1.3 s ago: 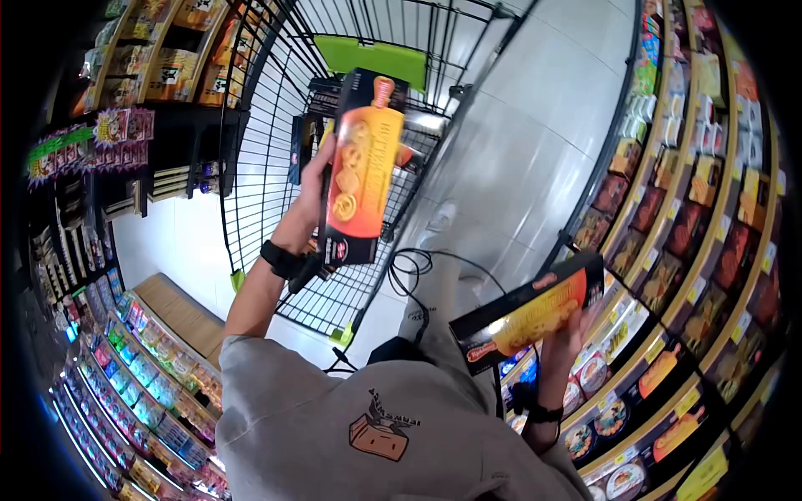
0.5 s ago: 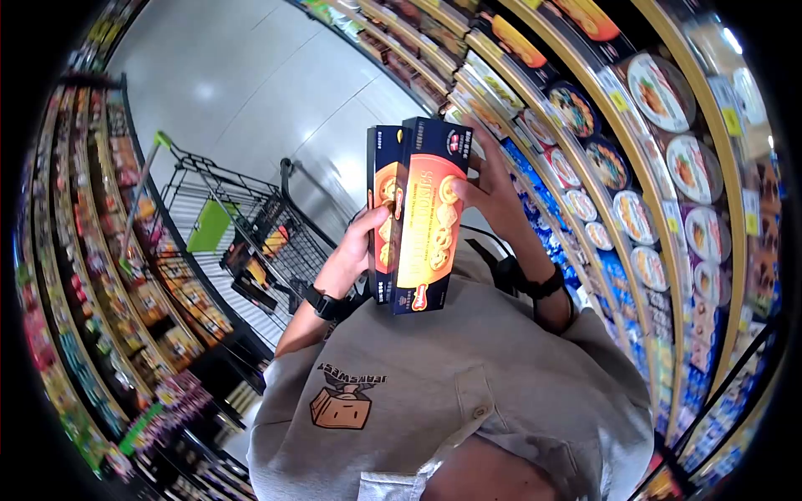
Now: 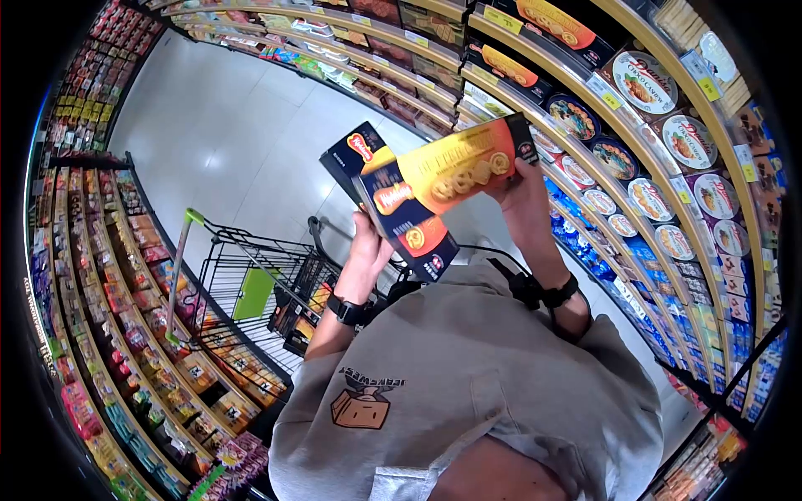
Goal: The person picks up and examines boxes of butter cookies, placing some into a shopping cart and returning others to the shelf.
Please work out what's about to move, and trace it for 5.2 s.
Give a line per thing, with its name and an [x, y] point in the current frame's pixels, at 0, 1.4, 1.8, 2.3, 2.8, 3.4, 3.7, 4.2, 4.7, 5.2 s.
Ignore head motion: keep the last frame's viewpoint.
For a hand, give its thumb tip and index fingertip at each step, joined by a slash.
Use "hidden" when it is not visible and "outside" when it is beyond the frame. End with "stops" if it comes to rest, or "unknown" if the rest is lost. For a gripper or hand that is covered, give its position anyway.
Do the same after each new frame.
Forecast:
navy and orange butter cookie box: [386, 200] [432, 131] [440, 139] [480, 123] [511, 89] [497, 84] [489, 82] [518, 65] stops
navy and orange butter cookie box: [451, 169] [443, 139] [434, 161] [476, 140] [515, 101] [490, 91] [481, 91] [509, 72] [512, 62] [513, 66]
left hand: [352, 212]/[395, 178] [367, 126]/[384, 90] [394, 134]/[386, 107] [428, 84]/[434, 79] [493, 75]/[476, 47] [463, 47]/[463, 50] [443, 42]/[456, 55] [486, 59]/[480, 34] [484, 59]/[475, 22] [487, 57]/[483, 33]
right hand: [516, 157]/[512, 136] [510, 164]/[495, 152] [502, 161]/[523, 140] [517, 161]/[519, 142] [559, 114]/[562, 112] [537, 104]/[533, 103] [525, 102]/[530, 108] [538, 87]/[549, 86] [532, 87]/[553, 76] [533, 84]/[554, 75]

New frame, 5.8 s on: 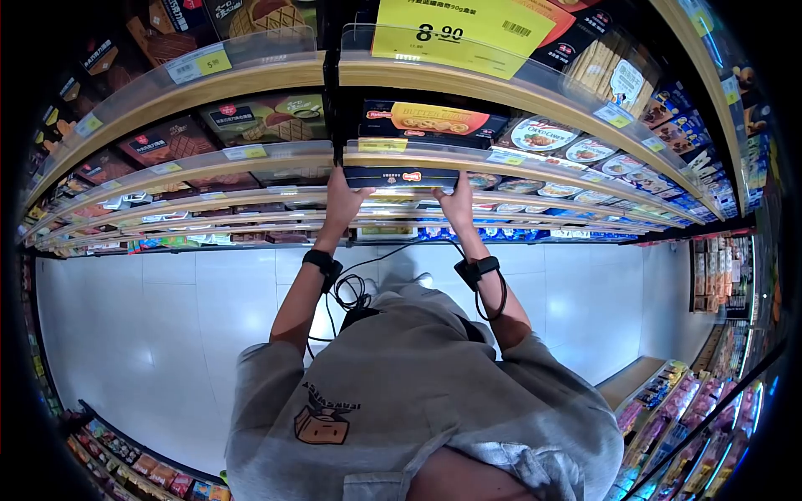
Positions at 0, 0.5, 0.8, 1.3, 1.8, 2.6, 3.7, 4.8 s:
navy and orange butter cookie box: [401, 179] [400, 174] [402, 173] [399, 173] [396, 174] [442, 267] [425, 284] [421, 287]
navy and orange butter cookie box: hidden hidden hidden hidden hidden hidden [393, 132] [424, 127]
left hand: [373, 183]/[354, 163] [375, 169]/[361, 165] [372, 159]/[363, 154] [376, 176]/[358, 155] [374, 177]/[357, 153] [406, 188]/[406, 158] [395, 130]/[385, 110] [411, 136]/[407, 119]
right hand: [433, 185]/[450, 159] [433, 168]/[445, 156] [435, 161]/[441, 155] [429, 163]/[436, 155] [428, 170]/[444, 156] [459, 277]/[469, 272] [439, 295]/[444, 293] [435, 298]/[441, 297]

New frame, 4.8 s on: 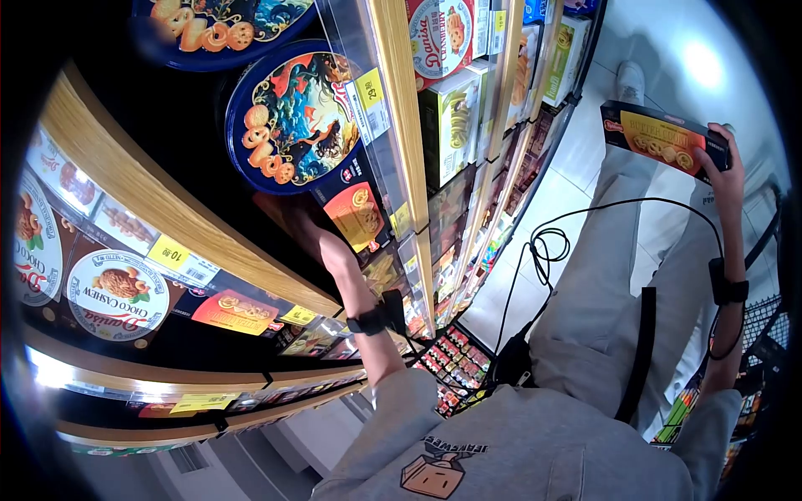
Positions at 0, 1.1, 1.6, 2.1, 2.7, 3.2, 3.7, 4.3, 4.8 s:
navy and orange butter cookie box: [664, 142] [492, 293] [377, 280] [301, 253] [291, 222] [291, 218] [272, 206] hidden hidden
left hand: [302, 205]/[290, 193] [460, 284]/[436, 263] [376, 280]/[331, 290] [361, 251]/[327, 252] [359, 243]/[356, 235] [328, 231]/[317, 220] [301, 204]/[298, 195] [295, 198]/[332, 186] [371, 322]/[365, 268]
right hand: [700, 143]/[708, 124] [547, 326]/[540, 298] [408, 306]/[392, 305] [324, 257]/[290, 235] [329, 232]/[288, 204] [471, 222]/[434, 194] [587, 179]/[558, 139] [632, 180]/[623, 138] unknown

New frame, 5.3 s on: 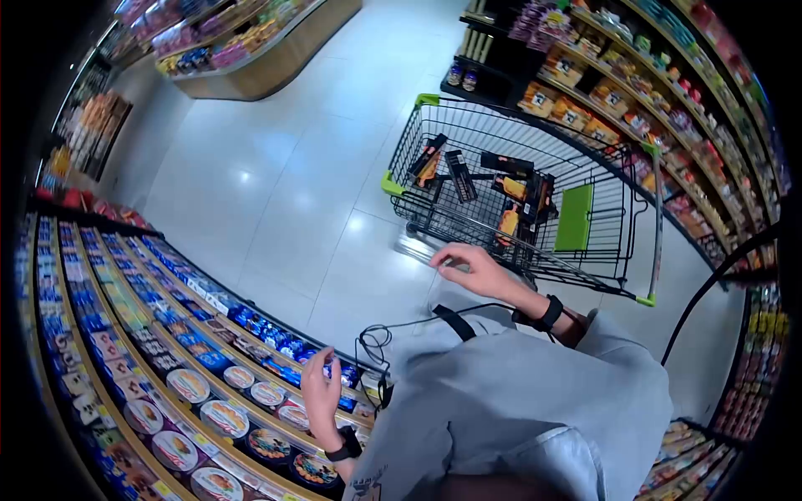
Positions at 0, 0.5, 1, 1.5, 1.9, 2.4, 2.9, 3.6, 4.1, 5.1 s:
navy and orange butter cookie box: [427, 160] [427, 160] [435, 155] [429, 166] [434, 168] [443, 174] [471, 152] [366, 380] [352, 372] [382, 472]
left hand: [336, 358]/[331, 348] [432, 146]/[432, 154] [440, 168]/[425, 155] [431, 173]/[418, 171] [448, 172]/[440, 174] [455, 177]/[441, 177] [467, 160]/[469, 166] [378, 372]/[397, 389] [381, 389]/[376, 402] outside
right hand: [443, 267]/[437, 261] [570, 263]/[567, 260] [530, 290]/[524, 290] [514, 274]/[503, 273] [502, 276]/[495, 274] [481, 284]/[472, 284] [426, 331]/[419, 326] [320, 402]/[331, 432] [346, 411]/[342, 407] [352, 476]/[355, 474]

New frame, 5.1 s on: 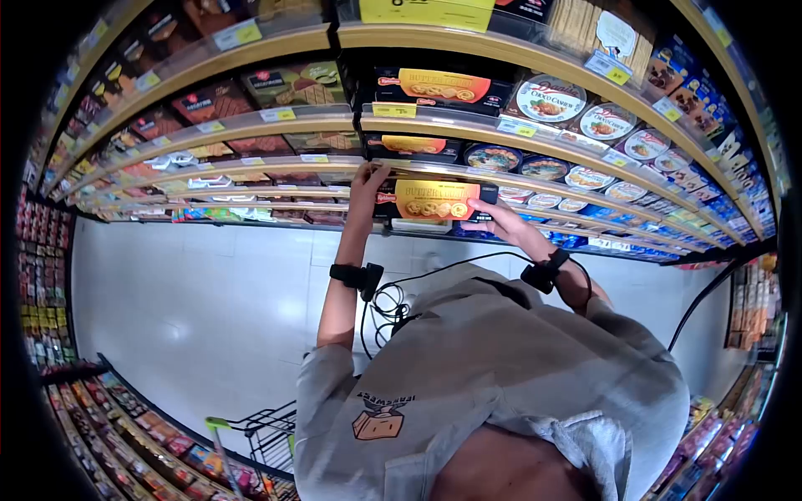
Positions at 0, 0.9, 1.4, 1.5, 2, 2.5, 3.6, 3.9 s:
navy and orange butter cookie box: [435, 200] [422, 157] [428, 150] [428, 148] [417, 149] [418, 144] [431, 147] [429, 149]
left hand: [384, 164]/[386, 162] [367, 137]/[373, 140] [365, 135]/[368, 132] [373, 136]/[371, 131] [389, 155]/[370, 129] [390, 139]/[378, 129] [408, 144]/[399, 130] [411, 141]/[407, 135]
right hand: [473, 198]/[463, 188] [460, 154]/[464, 137] [460, 151]/[467, 133] [460, 148]/[466, 134] [457, 144]/[460, 135] [455, 140]/[459, 135] [454, 148]/[459, 138] [446, 146]/[449, 138]

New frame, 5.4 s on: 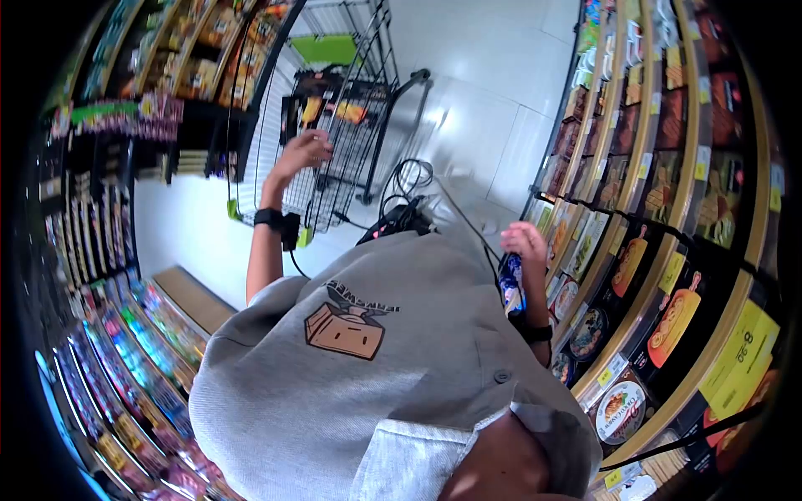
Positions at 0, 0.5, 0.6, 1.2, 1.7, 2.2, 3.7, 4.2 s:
navy and orange butter cookie box: hidden [301, 152] [300, 151] [308, 164] [277, 119] [467, 333] [604, 269] [616, 275]
left hand: [323, 138]/[328, 135] [312, 167]/[309, 165] [321, 166]/[312, 152] [325, 158]/[322, 151] [283, 132]/[276, 105] [488, 338]/[508, 322] [597, 274]/[613, 270] [631, 243]/[634, 237]
right hand: [518, 226]/[511, 223] [441, 222]/[436, 222] [412, 219]/[410, 220] [395, 240]/[399, 236] [409, 282]/[411, 273] [468, 384]/[510, 389] [544, 285]/[570, 287] [595, 322]/[600, 326]

